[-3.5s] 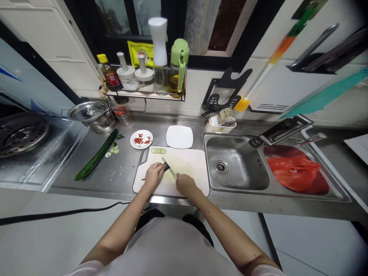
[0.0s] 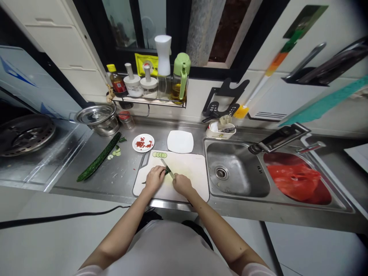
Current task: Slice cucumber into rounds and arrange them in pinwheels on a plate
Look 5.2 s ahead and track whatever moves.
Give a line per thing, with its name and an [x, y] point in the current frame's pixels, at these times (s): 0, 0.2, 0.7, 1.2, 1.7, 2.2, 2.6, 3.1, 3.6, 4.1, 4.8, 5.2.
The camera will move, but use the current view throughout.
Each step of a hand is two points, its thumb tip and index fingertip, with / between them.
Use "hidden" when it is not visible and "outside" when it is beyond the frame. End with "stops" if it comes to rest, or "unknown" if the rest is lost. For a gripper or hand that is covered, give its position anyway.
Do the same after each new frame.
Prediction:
kitchen knife with black handle: [171, 172] [171, 173] [173, 171] [175, 171] [178, 174] [189, 173] [189, 173] [190, 173] [189, 173] [188, 174] [175, 174] [172, 176]
round cucumber slice: hidden hidden [171, 166] [172, 163] [172, 166] [171, 164] [167, 157] stops
left hand: [164, 171]/[166, 170] [164, 171]/[166, 170] [165, 171]/[166, 169] [162, 166]/[161, 164] [172, 167]/[172, 163] [169, 165]/[168, 165] [164, 157]/[164, 157] [164, 155]/[165, 155] [159, 154]/[160, 152] [151, 165]/[152, 163] [165, 171]/[166, 170] [164, 172]/[166, 170]
right hand: [176, 179]/[175, 179] [177, 179]/[175, 179] [178, 179]/[177, 176] [179, 178]/[179, 171] [181, 181]/[180, 171] [193, 182]/[194, 175] [193, 182]/[194, 175] [194, 182]/[195, 176] [194, 182]/[195, 176] [192, 182]/[191, 178] [181, 182]/[180, 180] [178, 182]/[176, 181]

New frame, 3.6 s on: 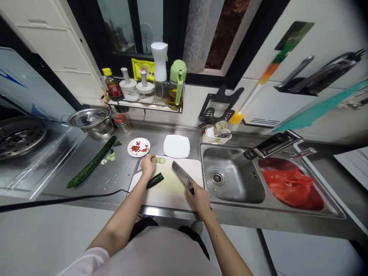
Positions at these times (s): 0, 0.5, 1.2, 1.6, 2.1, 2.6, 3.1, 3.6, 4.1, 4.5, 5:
kitchen knife with black handle: [185, 179] [184, 180] [171, 180] [168, 182] [168, 182] [170, 186] [169, 184] [164, 177] [165, 179] [168, 183] [165, 178]
left hand: [155, 158]/[155, 157] [146, 170]/[147, 168] [160, 177]/[162, 175] stops
right hand: [190, 189]/[190, 182] [187, 188]/[187, 184] [177, 189]/[175, 187] [173, 189]/[172, 188] [174, 191]/[173, 190] [179, 198]/[176, 196] [176, 193]/[173, 192] [171, 186]/[167, 184] [172, 189]/[168, 186] [175, 194]/[172, 191] [172, 189]/[168, 186]

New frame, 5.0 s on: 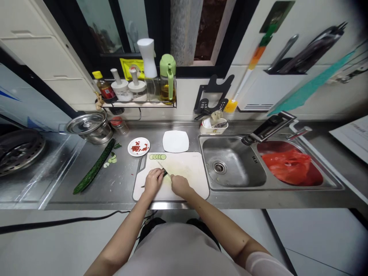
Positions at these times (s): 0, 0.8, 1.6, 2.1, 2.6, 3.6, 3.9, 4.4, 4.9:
kitchen knife with black handle: [168, 173] [167, 172] [173, 180] [167, 173] [171, 173] [181, 177] [187, 181] [190, 180] [190, 177]
round cucumber slice: hidden hidden hidden hidden hidden [174, 171] [178, 173] [167, 161] [166, 156]
left hand: [162, 173]/[165, 172] [163, 173]/[165, 172] [162, 173]/[165, 172] [162, 173]/[165, 172] [162, 173]/[163, 171] [173, 173]/[172, 167] [177, 176]/[177, 171] [166, 161]/[165, 162] [163, 158]/[164, 156]
right hand: [176, 182]/[172, 180] [174, 181]/[170, 178] [181, 189]/[178, 187] [174, 180]/[171, 178] [177, 179]/[176, 178] [186, 185]/[185, 174] [192, 188]/[189, 178] [197, 188]/[196, 179] [198, 186]/[196, 177]

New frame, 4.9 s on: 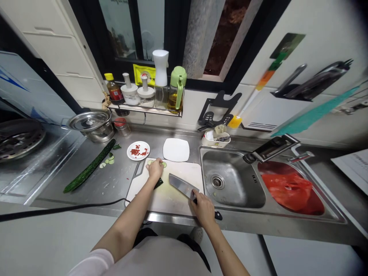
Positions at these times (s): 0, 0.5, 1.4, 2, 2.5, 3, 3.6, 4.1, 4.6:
kitchen knife with black handle: [187, 189] [186, 188] [179, 179] [166, 183] [166, 181] [167, 187] [168, 189] [166, 187] [163, 181]
left hand: [161, 165]/[162, 163] [161, 164]/[162, 164] [155, 181]/[158, 178] [157, 182]/[161, 179] stops
right hand: [194, 200]/[193, 190] [193, 199]/[192, 189] [183, 187]/[182, 187] [172, 190]/[171, 189] [171, 191]/[170, 190] [173, 194]/[171, 192] [176, 199]/[173, 198] [173, 196]/[171, 194] [169, 191]/[166, 188]

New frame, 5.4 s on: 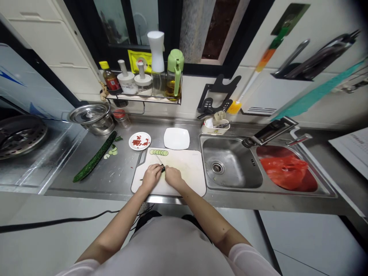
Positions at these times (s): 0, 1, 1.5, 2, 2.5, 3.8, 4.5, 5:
kitchen knife with black handle: [163, 166] [170, 174] [166, 170] [163, 166] [165, 167] [166, 167] [170, 167] [175, 169]
right hand: [169, 173]/[166, 169] [177, 183]/[174, 181] [173, 178]/[170, 176] [168, 172]/[166, 169] [172, 176]/[169, 173] [173, 176]/[170, 173] [177, 171]/[175, 171] [180, 175]/[180, 169]

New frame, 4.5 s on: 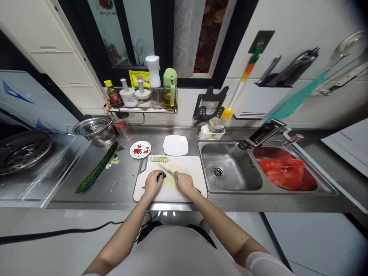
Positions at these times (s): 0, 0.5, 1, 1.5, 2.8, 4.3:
kitchen knife with black handle: [170, 173] [175, 174] [179, 177] [185, 181] [189, 179] [171, 176]
round cucumber slice: [171, 171] [173, 170] [175, 172] [166, 164] [169, 159] [169, 160]
left hand: [161, 175]/[164, 172] [162, 169]/[161, 167] [175, 172]/[174, 169] [165, 164]/[165, 164] [164, 157]/[165, 157] [162, 176]/[165, 174]
right hand: [177, 176]/[176, 176] [181, 180]/[181, 174] [185, 179]/[182, 175] [193, 188]/[192, 182] [198, 188]/[196, 185] [176, 183]/[176, 184]

